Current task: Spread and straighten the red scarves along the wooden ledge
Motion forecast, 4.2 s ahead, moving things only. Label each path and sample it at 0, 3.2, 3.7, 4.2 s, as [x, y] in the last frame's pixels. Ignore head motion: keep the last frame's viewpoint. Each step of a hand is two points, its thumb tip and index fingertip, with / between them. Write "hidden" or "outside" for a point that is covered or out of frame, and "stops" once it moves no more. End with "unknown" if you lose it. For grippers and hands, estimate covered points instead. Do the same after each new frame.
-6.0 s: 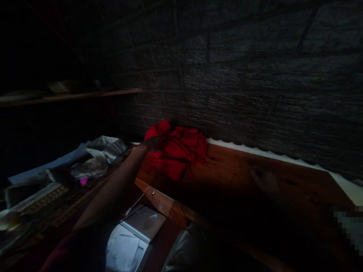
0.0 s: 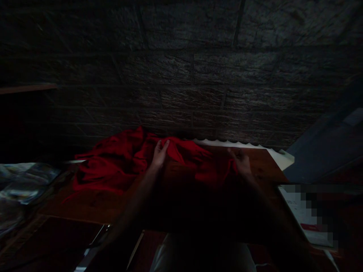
long red scarf: [196, 160] [190, 154] [191, 159] [202, 159]
left hand: [169, 139]/[167, 138] [144, 156]/[146, 149] [126, 138]/[120, 118] [160, 171]/[161, 154]
right hand: [229, 147]/[230, 148] [217, 165]/[212, 154] [238, 158]/[236, 156] [245, 166]/[240, 160]

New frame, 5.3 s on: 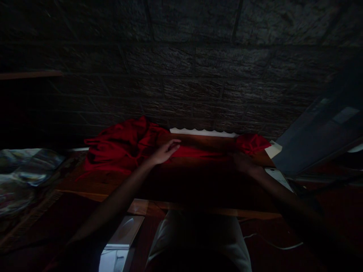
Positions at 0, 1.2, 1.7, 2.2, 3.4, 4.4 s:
long red scarf: [203, 156] [205, 162] [191, 166] [189, 165] [184, 163] [185, 162]
left hand: [178, 147]/[181, 142] [173, 163]/[172, 150] [157, 151]/[159, 151] [151, 147]/[149, 142] [147, 153]/[144, 145] [137, 167]/[146, 158]
right hand: [235, 161]/[227, 155] [256, 151]/[253, 146] [211, 170]/[204, 164] [229, 167]/[221, 161] [219, 165]/[215, 160] [225, 162]/[221, 160]

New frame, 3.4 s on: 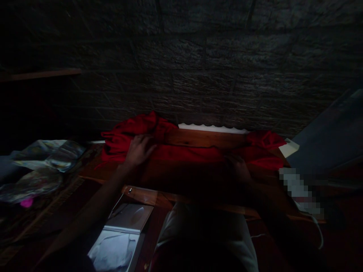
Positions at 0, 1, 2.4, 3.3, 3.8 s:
long red scarf: [192, 157] [193, 156] [184, 167] [178, 171] [175, 152]
left hand: [155, 147]/[154, 139] [147, 159]/[155, 151] [126, 136]/[127, 141] [124, 139]/[126, 142] [115, 134]/[117, 140]
right hand: [226, 161]/[223, 156] [233, 159]/[230, 156] [242, 176]/[232, 172] [218, 168]/[213, 168] [220, 142]/[218, 144]

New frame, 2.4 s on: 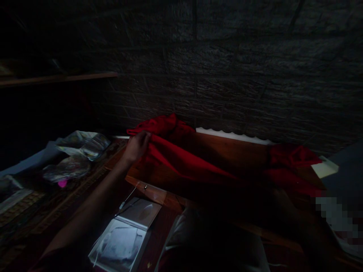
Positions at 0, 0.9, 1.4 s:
long red scarf: [201, 172] [195, 176] [194, 156]
left hand: [150, 135]/[150, 140] [148, 138]/[149, 141] [141, 132]/[141, 137]
right hand: [264, 192]/[252, 185] [237, 179]/[231, 178] [244, 151]/[239, 153]

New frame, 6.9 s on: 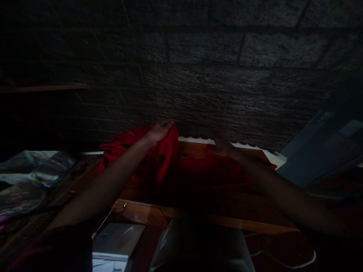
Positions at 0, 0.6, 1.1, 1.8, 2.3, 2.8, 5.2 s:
long red scarf: [190, 168] [179, 162] [184, 169] [186, 170] [190, 167] [181, 127] [184, 171]
left hand: [177, 118]/[177, 125] [175, 145]/[174, 143] [142, 129]/[137, 127] [142, 142]/[134, 130] [225, 150]/[225, 153] [131, 118]/[132, 124] [193, 168]/[197, 159]

